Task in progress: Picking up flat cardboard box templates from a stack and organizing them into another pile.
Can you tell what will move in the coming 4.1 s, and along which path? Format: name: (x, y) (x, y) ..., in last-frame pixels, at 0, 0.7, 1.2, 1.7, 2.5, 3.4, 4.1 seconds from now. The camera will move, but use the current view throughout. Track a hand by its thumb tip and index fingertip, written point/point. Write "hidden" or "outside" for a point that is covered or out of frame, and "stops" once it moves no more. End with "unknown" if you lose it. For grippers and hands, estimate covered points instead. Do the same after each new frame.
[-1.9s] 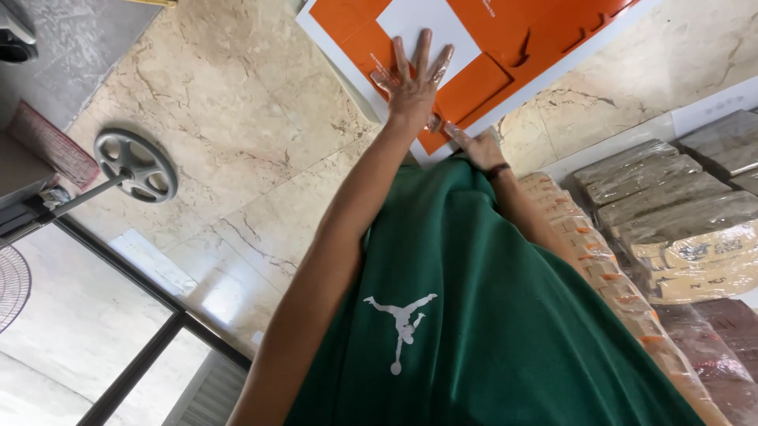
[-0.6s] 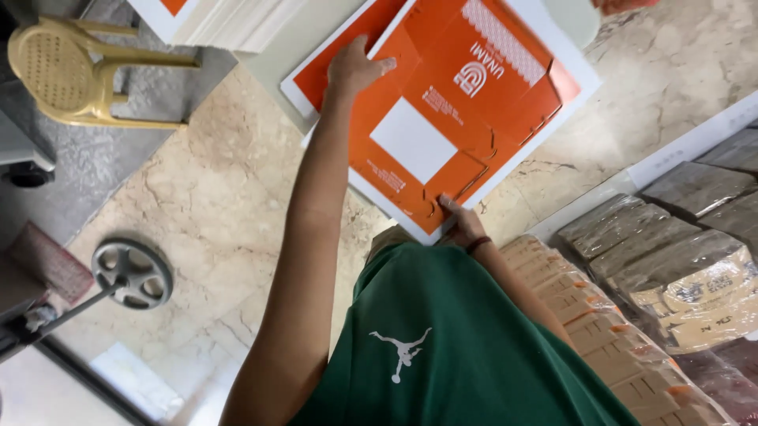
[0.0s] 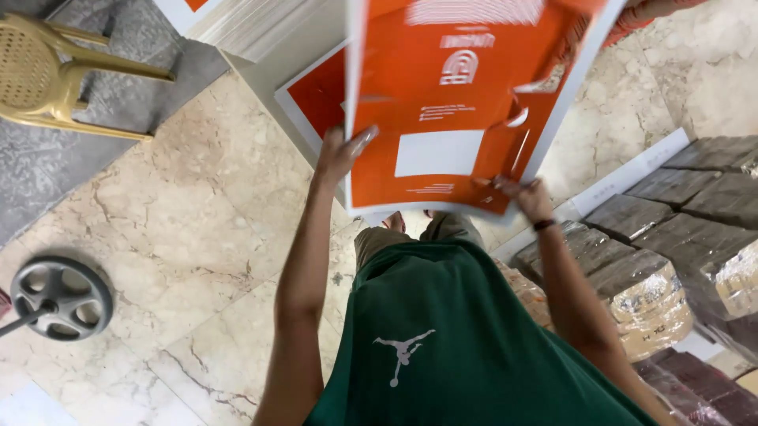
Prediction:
orange die-cut box template: (456, 95) (407, 134) (413, 136) (416, 128) (418, 143) (423, 137) (418, 129)
left hand: (375, 138)/(372, 143) (464, 206)/(468, 208) (510, 148)/(488, 93) (469, 116)/(479, 96) (441, 182)/(431, 127) (423, 164)/(419, 116) (369, 205)/(331, 194)
right hand: (490, 182)/(498, 173) (532, 109)/(548, 136) (505, 116)/(533, 117) (524, 105)/(527, 128) (460, 171)/(451, 189) (457, 168)/(463, 186) (515, 123)/(519, 129)

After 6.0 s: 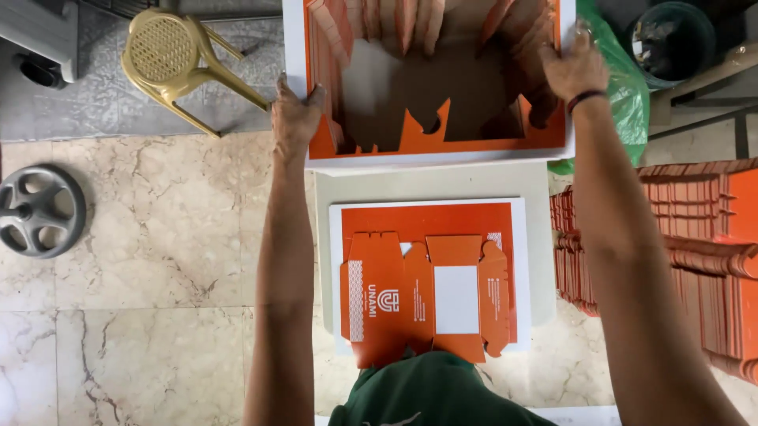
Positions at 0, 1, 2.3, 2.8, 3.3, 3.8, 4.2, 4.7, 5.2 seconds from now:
orange die-cut box template: (424, 298) (424, 298) outside outside outside hidden hidden hidden hidden
white-edged orange cardboard offcut frame: (429, 59) (459, 71) (459, 71) (459, 71) (459, 71) hidden hidden hidden hidden
left hand: (319, 86)/(276, 71) (333, 203)/(302, 165) (733, 183)/outside outside (715, 175)/(711, 160) (435, 257)/(422, 233) (345, 222)/(339, 191) (345, 213)/(342, 197) (350, 216)/(343, 193)

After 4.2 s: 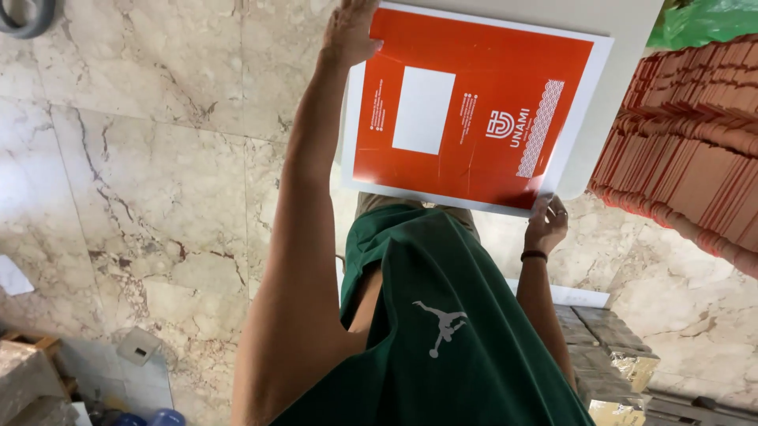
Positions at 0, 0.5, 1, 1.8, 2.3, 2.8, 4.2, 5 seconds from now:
orange die-cut box template: (468, 116) (461, 114) (463, 114) (454, 119) (450, 126) (458, 123) (454, 139) (460, 133)
left hand: (382, 41)/outside (384, 30)/(383, 4) (387, 37)/(385, 0) (387, 20)/(384, 12) (345, 93)/(350, 94) (369, 179)/(370, 159) (505, 179)/(496, 126) (486, 169)/(529, 113)
right hand: (548, 197)/(557, 196) (532, 189)/(545, 195) (531, 190)/(544, 195) (529, 196)/(542, 200) (524, 195)/(539, 202) (544, 198)/(552, 213) (513, 228)/(527, 251) (564, 87)/(575, 110)

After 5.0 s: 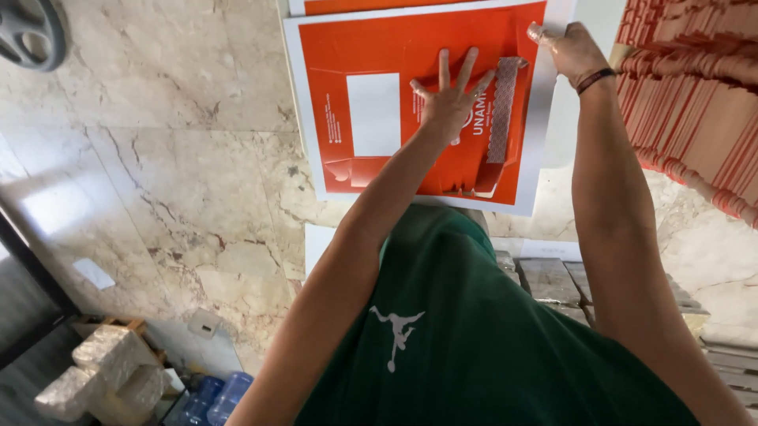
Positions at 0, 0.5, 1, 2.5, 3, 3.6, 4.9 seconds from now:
orange die-cut box template: (420, 109) (414, 112) (402, 108) (407, 133) (395, 134) (389, 145) (424, 156)
left hand: (455, 143)/(491, 75) (453, 147)/(488, 74) (425, 157)/(462, 109) (394, 169)/(434, 134) (368, 173)/(399, 139) (330, 146)/(381, 140) (396, 112)/(391, 97)
right hand: (530, 37)/(547, 61) (534, 56)/(547, 84) (480, 196)/(480, 185) (424, 183)/(419, 179) (415, 191)/(410, 201) (353, 198)/(363, 191) (405, 218)/(405, 222)

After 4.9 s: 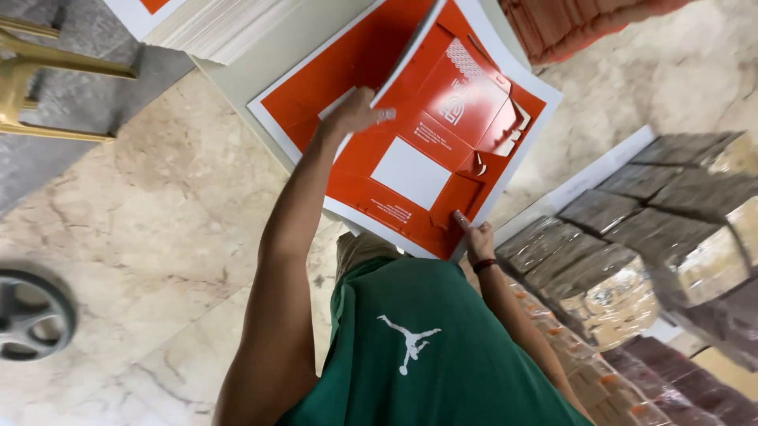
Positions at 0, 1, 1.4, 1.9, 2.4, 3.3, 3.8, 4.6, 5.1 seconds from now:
orange die-cut box template: (436, 142) (381, 143) (371, 152) (380, 152) (386, 156) (396, 153) (389, 148) (385, 139) (383, 130)
left hand: (397, 116)/(384, 113) (459, 201)/(457, 192) (472, 147)/(461, 104) (430, 135)/(437, 111) (411, 183)/(398, 133) (381, 168)/(391, 127) (386, 168)/(363, 134) (348, 204)/(322, 209) (345, 204)/(309, 214)
right hand: (455, 209)/(457, 215) (505, 129)/(506, 150) (475, 127)/(497, 127) (504, 118)/(506, 137) (423, 179)/(415, 190) (429, 171)/(427, 189) (463, 172)/(457, 199) (473, 88)/(488, 73) (473, 87)/(486, 63)

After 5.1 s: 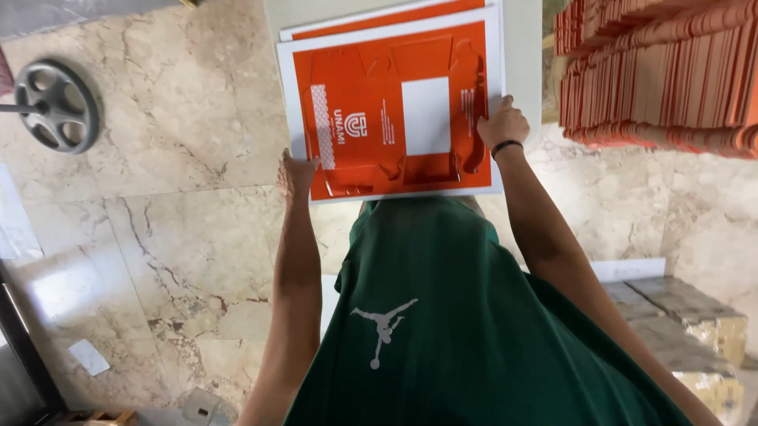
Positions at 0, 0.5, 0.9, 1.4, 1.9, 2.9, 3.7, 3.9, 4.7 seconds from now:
orange die-cut box template: (397, 118) (401, 118) (398, 113) (405, 119) (405, 119) (405, 119) (404, 138) (401, 139) (729, 49)
white-edged orange cardboard offcut frame: hidden hidden (390, 104) outside outside outside stops
left hand: (318, 159)/(287, 151) (307, 152)/(287, 141) (303, 154)/(282, 142) (227, 35)/(180, 18) outside outside (325, 153)/(315, 129) (320, 162)/(310, 133) outside
right hand: (479, 121)/(504, 106) (489, 114)/(510, 95) (490, 109)/(508, 91) outside outside outside (484, 138)/(497, 128) (481, 148)/(496, 133) outside

